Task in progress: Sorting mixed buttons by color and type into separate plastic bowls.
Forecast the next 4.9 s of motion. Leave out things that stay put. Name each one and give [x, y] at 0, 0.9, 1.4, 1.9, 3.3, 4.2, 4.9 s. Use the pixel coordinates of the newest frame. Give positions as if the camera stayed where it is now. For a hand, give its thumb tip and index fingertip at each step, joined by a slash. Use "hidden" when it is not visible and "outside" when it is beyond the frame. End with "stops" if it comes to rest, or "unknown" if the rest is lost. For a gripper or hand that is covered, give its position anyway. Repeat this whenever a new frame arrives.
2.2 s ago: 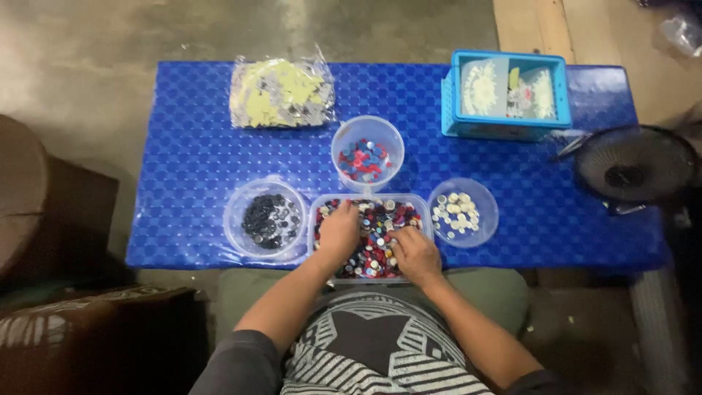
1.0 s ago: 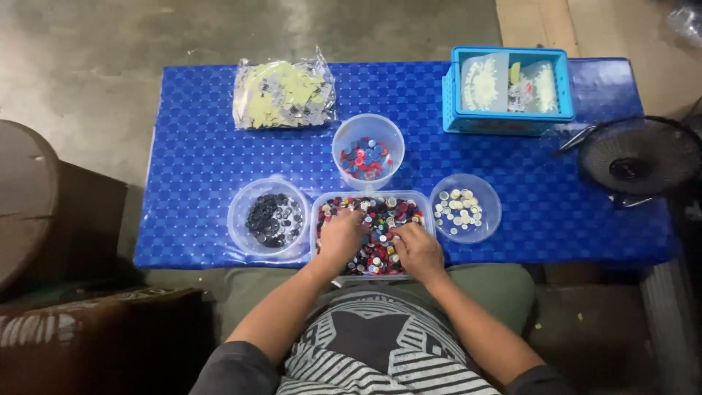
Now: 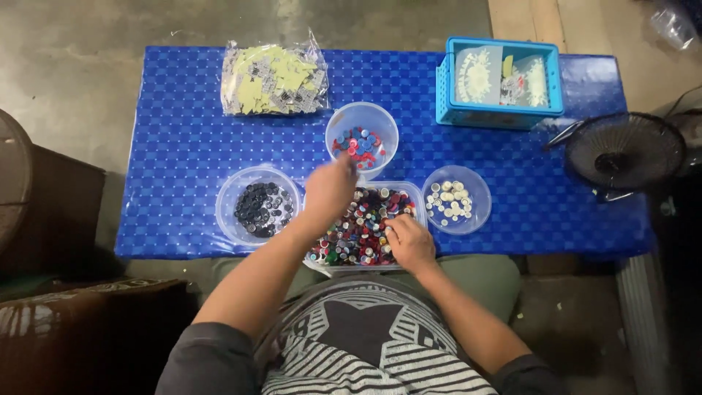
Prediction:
left hand: [358, 177]/[352, 172] [331, 231]/[333, 224] [332, 231]/[334, 224] [333, 233]/[335, 224] [356, 226]/[355, 218] [335, 224]/[337, 214] [339, 228]/[339, 221]
right hand: [386, 230]/[386, 225] [387, 234]/[384, 229] [391, 234]/[386, 228] [375, 233]/[379, 228] [389, 231]/[389, 226] [371, 259]/[373, 253] [384, 239]/[383, 233]

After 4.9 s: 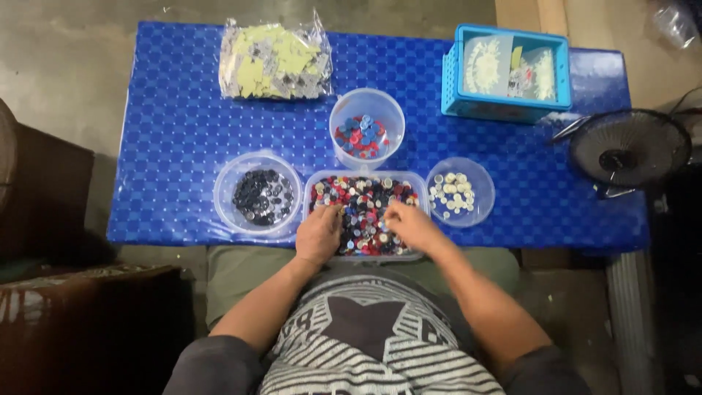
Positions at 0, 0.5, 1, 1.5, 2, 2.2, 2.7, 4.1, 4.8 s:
left hand: [340, 216]/[340, 208] [343, 211]/[334, 204] [390, 226]/[378, 207] [358, 217]/[363, 210] [339, 203]/[339, 202] [349, 212]/[347, 202] [363, 215]/[366, 211] [363, 219]/[359, 213] [364, 196]/[360, 191]
right hand: [387, 228]/[386, 222] [396, 216]/[395, 210] [401, 213]/[397, 209] [398, 215]/[396, 208] [396, 215]/[395, 208] stops

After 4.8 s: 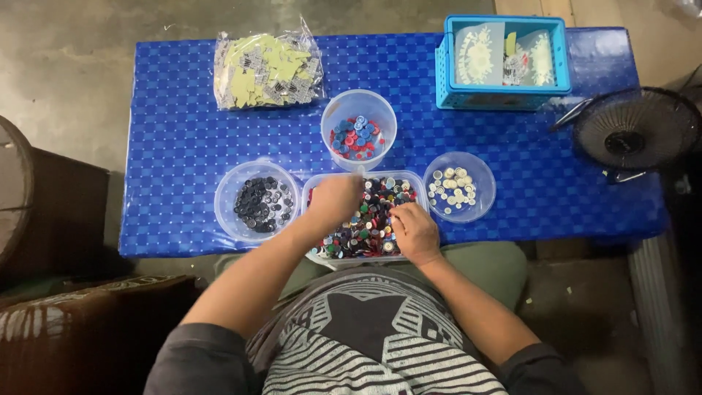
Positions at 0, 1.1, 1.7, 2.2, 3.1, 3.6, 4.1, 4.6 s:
left hand: [361, 197]/[357, 193] [335, 199]/[329, 196] [335, 212]/[331, 209] [338, 211]/[335, 207] [356, 234]/[332, 231] [356, 229]/[343, 213] [340, 219]/[338, 205] [345, 217]/[341, 202]
right hand: [394, 216]/[392, 213] [394, 217]/[392, 213] [392, 216]/[390, 214] [392, 214]/[390, 211] [388, 233]/[397, 222] [367, 219]/[375, 209] [387, 210]/[379, 193] [405, 211]/[400, 191]

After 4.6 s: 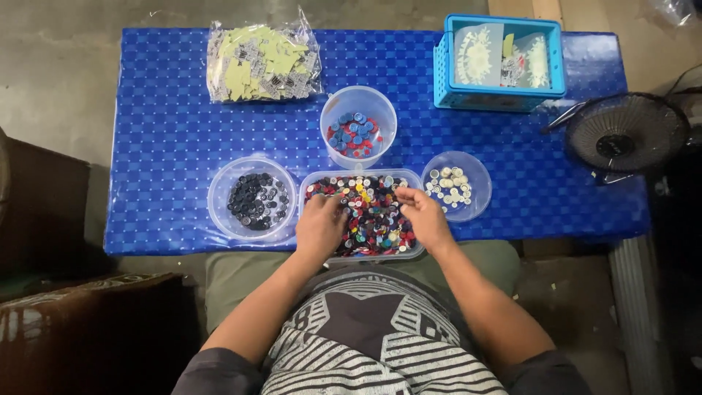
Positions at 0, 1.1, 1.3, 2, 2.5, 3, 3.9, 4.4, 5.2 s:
left hand: [344, 216]/[340, 200] [336, 197]/[345, 193] [329, 202]/[328, 194] [368, 200]/[366, 196] [341, 219]/[344, 214] [345, 200]/[342, 182] [336, 212]/[341, 205] stops
right hand: [405, 210]/[399, 190] [398, 218]/[392, 207] [394, 217]/[389, 208] [390, 219]/[385, 212] [362, 196]/[357, 182] [377, 226]/[371, 217] [366, 202]/[368, 189] [366, 201]/[372, 199] [468, 194]/[474, 182]

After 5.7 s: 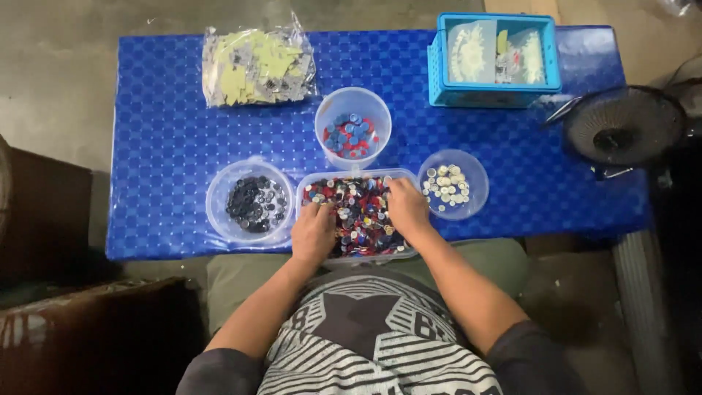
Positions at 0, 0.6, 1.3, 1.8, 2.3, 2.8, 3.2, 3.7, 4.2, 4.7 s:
cream button: [387, 180] [389, 196] [384, 216] [464, 180] hidden hidden hidden hidden hidden hidden
left hand: [332, 216]/[331, 208] [335, 216]/[335, 210] [335, 218]/[334, 210] [338, 221]/[336, 212] [341, 200]/[337, 191] [333, 192]/[330, 194] [352, 225]/[342, 221] [348, 225]/[343, 221] [348, 225]/[346, 216] [340, 218]/[338, 209]
right hand: [389, 194]/[387, 181] [388, 198]/[387, 200] [389, 210]/[384, 211] [460, 196]/[462, 187] [385, 223]/[385, 213] [382, 223]/[383, 212] [381, 220]/[381, 206] [374, 217]/[371, 213] [387, 225]/[382, 224] [387, 222]/[385, 223]

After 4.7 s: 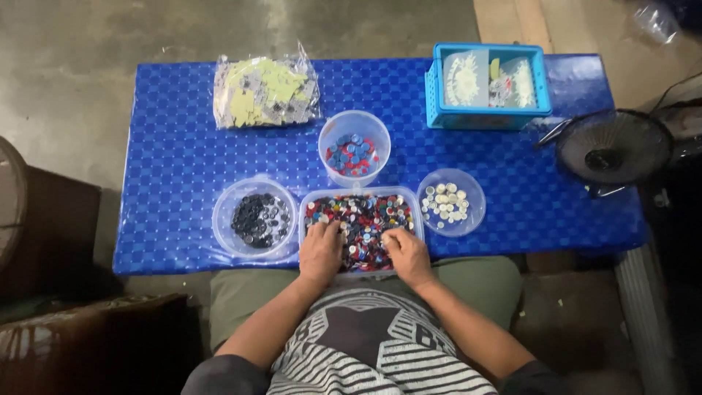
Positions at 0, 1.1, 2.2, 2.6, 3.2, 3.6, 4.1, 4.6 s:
cream button: [386, 238] [402, 237] hidden hidden hidden hidden hidden hidden
left hand: [340, 234]/[338, 225] [345, 234]/[341, 229] [339, 229]/[340, 230] [380, 232]/[382, 229] [339, 254]/[332, 240] [349, 241]/[339, 219] [350, 220]/[345, 219] [319, 206]/[348, 215]
right hand: [385, 238]/[384, 239] [403, 240]/[398, 231] [383, 248]/[382, 240] stops

